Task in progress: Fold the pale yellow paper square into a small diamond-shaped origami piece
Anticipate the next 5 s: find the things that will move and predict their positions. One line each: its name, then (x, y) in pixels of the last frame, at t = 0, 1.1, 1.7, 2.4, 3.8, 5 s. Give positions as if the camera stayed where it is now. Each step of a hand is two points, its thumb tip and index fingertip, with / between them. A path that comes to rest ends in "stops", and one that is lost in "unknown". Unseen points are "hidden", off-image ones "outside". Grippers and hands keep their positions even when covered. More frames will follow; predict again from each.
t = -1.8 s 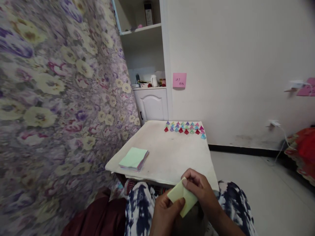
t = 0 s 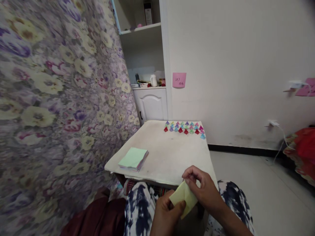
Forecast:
pale yellow origami paper: (184, 198) (179, 190) (177, 192) (177, 191) (179, 192) (176, 189)
left hand: (187, 201)/(185, 206) (181, 195)/(180, 207) (177, 196)/(178, 206) (176, 196)/(177, 209) (184, 195)/(184, 188) (179, 191)/(179, 183)
right hand: (186, 179)/(184, 180) (191, 190)/(190, 192) (189, 192)/(188, 189) (188, 192)/(187, 192) (190, 196)/(186, 200) (190, 192)/(185, 188)

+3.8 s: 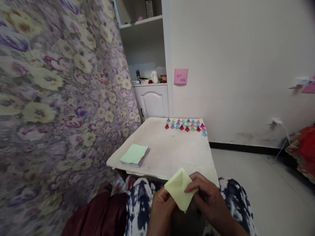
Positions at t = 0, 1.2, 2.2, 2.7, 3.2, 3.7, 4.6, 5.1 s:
pale yellow origami paper: (181, 189) (178, 186) (179, 187) (181, 188) (181, 185) (184, 188) (199, 191) (201, 197)
left hand: (185, 191)/(185, 185) (180, 187)/(180, 179) (179, 187)/(185, 183) (176, 185)/(185, 189) (182, 187)/(182, 183) (185, 189)/(185, 179) (200, 197)/(200, 191) (205, 203)/(203, 191)
right hand: (192, 192)/(187, 196) (192, 189)/(186, 185) (187, 192)/(181, 194) (188, 191)/(183, 181) (183, 188)/(183, 176) (192, 179)/(195, 190) (208, 180)/(211, 195) (202, 190)/(198, 192)

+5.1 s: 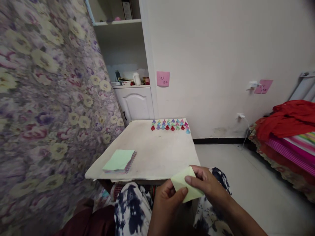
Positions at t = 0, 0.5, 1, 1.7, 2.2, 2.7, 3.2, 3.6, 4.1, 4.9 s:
pale yellow origami paper: (187, 184) (188, 181) (180, 182) (173, 178) (170, 183) (170, 182) (170, 180) (165, 180) (164, 182) (165, 179)
left hand: (190, 189)/(188, 180) (188, 186)/(187, 179) (179, 186)/(170, 171) (169, 183)/(164, 184) (171, 185)/(165, 187) (170, 183)/(166, 186) (172, 182)/(172, 183) (169, 182)/(168, 180) stops
right hand: (187, 177)/(184, 181) (188, 175)/(189, 178) (181, 182)/(179, 178) (178, 180)/(178, 160) (173, 187)/(171, 183) (171, 183)/(175, 185) (173, 181)/(176, 183) (179, 179)/(176, 175) (178, 180)/(174, 180) (176, 178)/(170, 180)

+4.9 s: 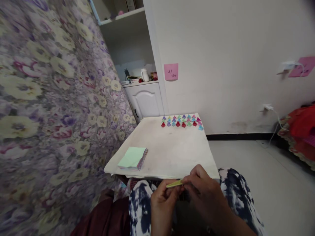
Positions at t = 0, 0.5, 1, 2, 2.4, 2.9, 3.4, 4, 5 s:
pale yellow origami paper: (176, 184) (177, 183) (182, 185) (183, 180) (181, 182) (180, 183) (181, 183) (185, 181) (177, 179)
left hand: (181, 187)/(182, 186) (181, 186)/(179, 178) (182, 188)/(185, 179) (182, 191)/(182, 179) (180, 190)/(180, 189) (181, 189)/(179, 190) (185, 189)/(187, 197) (190, 196)/(190, 201) (181, 182)/(182, 196)
right hand: (189, 183)/(183, 184) (185, 189)/(176, 185) (188, 190)/(180, 190) (189, 189)/(188, 196) (187, 191)/(182, 192) (185, 185)/(184, 185) (182, 185)/(185, 185) (185, 177)/(190, 182) (185, 187)/(188, 192)

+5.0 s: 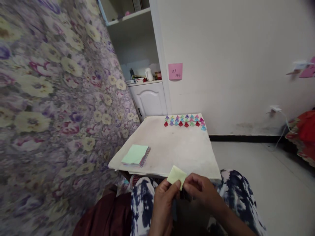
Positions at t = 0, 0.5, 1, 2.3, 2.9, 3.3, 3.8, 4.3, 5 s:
pale yellow origami paper: (177, 177) (176, 176) (175, 176) (178, 177) (185, 180) (186, 182) (184, 180) (182, 181) (181, 183)
left hand: (180, 180)/(181, 193) (180, 179)/(182, 182) (178, 179)/(180, 185) (180, 180)/(182, 181) (189, 184)/(189, 182) (189, 184)/(189, 186) (188, 183)/(189, 181) (182, 181)/(187, 181) (180, 180)/(187, 181)
right hand: (184, 185)/(187, 189) (182, 187)/(184, 193) (181, 190)/(184, 194) (186, 184)/(188, 183) (186, 181)/(189, 184) (191, 181)/(190, 176) (190, 183)/(189, 185) (191, 189)/(183, 186) (182, 189)/(183, 183)

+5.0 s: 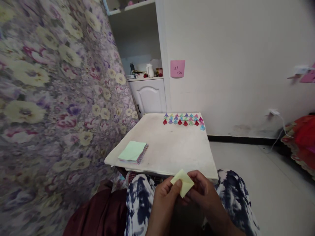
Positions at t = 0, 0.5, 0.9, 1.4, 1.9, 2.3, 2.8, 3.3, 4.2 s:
pale yellow origami paper: (183, 182) (180, 180) (182, 181) (182, 179) (185, 177) (191, 185) (193, 187) (191, 188) (185, 182)
left hand: (182, 178)/(189, 180) (180, 177)/(185, 179) (183, 180)/(186, 180) (187, 183)/(187, 181) (186, 180)/(187, 181) (192, 187)/(192, 188) (192, 188)/(193, 190) (191, 187)/(186, 187) (187, 183)/(186, 192)
right hand: (185, 188)/(185, 182) (185, 191)/(186, 184) (184, 188)/(188, 184) (188, 184)/(188, 184) (189, 181)/(191, 185) (193, 172)/(194, 179) (192, 176)/(192, 184) (187, 180)/(187, 178) (190, 183)/(193, 189)

